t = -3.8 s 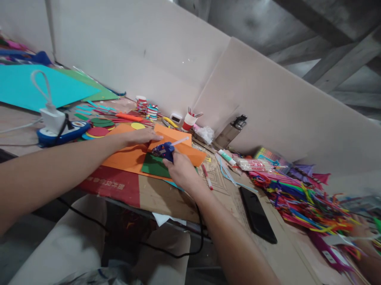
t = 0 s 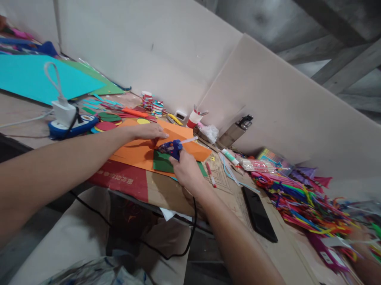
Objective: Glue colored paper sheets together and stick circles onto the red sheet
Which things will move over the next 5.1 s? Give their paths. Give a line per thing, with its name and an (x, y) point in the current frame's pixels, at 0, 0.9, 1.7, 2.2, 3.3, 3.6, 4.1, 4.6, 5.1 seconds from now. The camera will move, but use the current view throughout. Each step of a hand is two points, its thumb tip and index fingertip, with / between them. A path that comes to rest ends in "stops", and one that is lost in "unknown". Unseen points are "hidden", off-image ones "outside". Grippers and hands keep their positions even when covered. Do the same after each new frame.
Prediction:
blue hot glue gun: (171, 148) (192, 155) (174, 153) (175, 153) (195, 160) (204, 161) (214, 164) (208, 165) (199, 161)
right hand: (172, 158)/(173, 157) (191, 163)/(191, 163) (173, 162)/(175, 161) (174, 163)/(176, 162) (196, 168)/(196, 166) (202, 170)/(202, 168) (212, 171)/(213, 169) (208, 174)/(208, 170) (198, 171)/(198, 168)

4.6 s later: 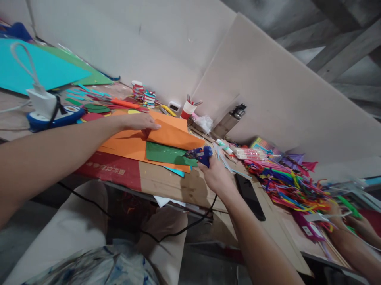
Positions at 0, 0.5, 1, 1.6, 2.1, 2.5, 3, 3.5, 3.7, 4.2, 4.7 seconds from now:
blue hot glue gun: (202, 154) (193, 150) (195, 150) (168, 143) (182, 150) (202, 159) (226, 153) (214, 145) (207, 144) (216, 154) (216, 154)
left hand: (162, 130)/(151, 134) (162, 130)/(150, 134) (162, 128)/(151, 133) (162, 129)/(148, 134) (162, 129)/(151, 134) (159, 137)/(147, 134) (149, 151)/(159, 148) (173, 153)/(172, 147) (176, 158)/(179, 145) (172, 158)/(172, 142) (170, 158)/(169, 140)
right hand: (202, 163)/(202, 159) (192, 160)/(192, 158) (190, 157)/(191, 155) (167, 153)/(169, 151) (180, 158)/(180, 156) (199, 166)/(201, 170) (221, 154)/(222, 158) (211, 147)/(211, 150) (204, 142)/(203, 142) (167, 142)/(170, 136) (172, 147)/(177, 140)

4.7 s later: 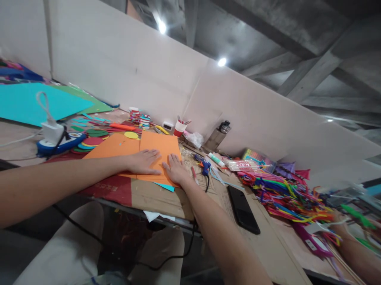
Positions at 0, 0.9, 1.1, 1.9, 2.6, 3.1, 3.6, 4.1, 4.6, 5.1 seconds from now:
orange paper sheet: (160, 154) (159, 155) (158, 155) (165, 141) (160, 142) (167, 139) (166, 125) (163, 134) (158, 149) (161, 151)
left hand: (161, 173)/(160, 156) (152, 145)/(148, 138) unknown
right hand: (163, 162)/(168, 155) (164, 161)/(171, 157) (164, 161)/(172, 157) (184, 149)/(183, 150) (183, 150)/(179, 155) (184, 149)/(182, 149) (179, 151)/(180, 150) (175, 152)/(189, 139) (162, 175)/(163, 165) (163, 175)/(163, 167)

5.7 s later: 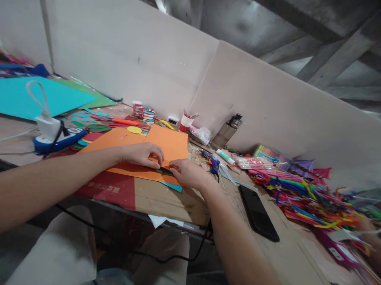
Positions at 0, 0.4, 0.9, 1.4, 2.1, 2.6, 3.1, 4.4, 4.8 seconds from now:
blue hot glue gun: (214, 164) (214, 164) (214, 164) (214, 164) (212, 161) (220, 153) (191, 157) (200, 166) (200, 166)
orange paper sheet: (168, 146) (168, 146) (167, 147) (166, 148) (166, 148) (166, 148) (165, 144) (161, 142) (160, 142)
left hand: (160, 168)/(161, 168) (160, 165)/(157, 167) (149, 161)/(152, 164) (159, 158)/(152, 162) (160, 157)/(153, 160) (160, 156)/(154, 160) (160, 155)/(152, 159) (159, 154)/(158, 156) (158, 154)/(156, 156)
right hand: (170, 169)/(169, 171) (173, 170)/(171, 170) (186, 175)/(179, 173) (192, 174)/(185, 173) (211, 168)/(211, 168) (213, 154)/(216, 154) (189, 168)/(187, 161) (198, 174)/(198, 169) (198, 174)/(199, 169)

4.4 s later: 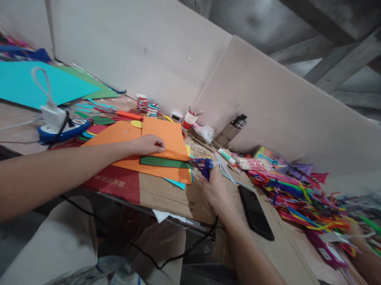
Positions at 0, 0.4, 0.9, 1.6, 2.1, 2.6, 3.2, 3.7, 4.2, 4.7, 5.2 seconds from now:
blue hot glue gun: (203, 165) (203, 165) (196, 163) (180, 159) (172, 158) (163, 156) (167, 155) (160, 153) (162, 155) (164, 158) (173, 158)
left hand: (163, 150)/(161, 152) (162, 150)/(159, 152) (162, 150)/(159, 151) (160, 150)/(154, 151) (159, 148)/(152, 150) (159, 147)/(151, 149) (160, 146)/(151, 147) (160, 147)/(153, 149) (160, 147)/(150, 147) stops
right hand: (201, 173)/(201, 168) (201, 173)/(202, 167) (195, 171)/(195, 166) (179, 169)/(180, 164) (172, 169)/(173, 162) (163, 166)/(165, 159) (166, 164)/(169, 159) (160, 163)/(161, 157) unknown

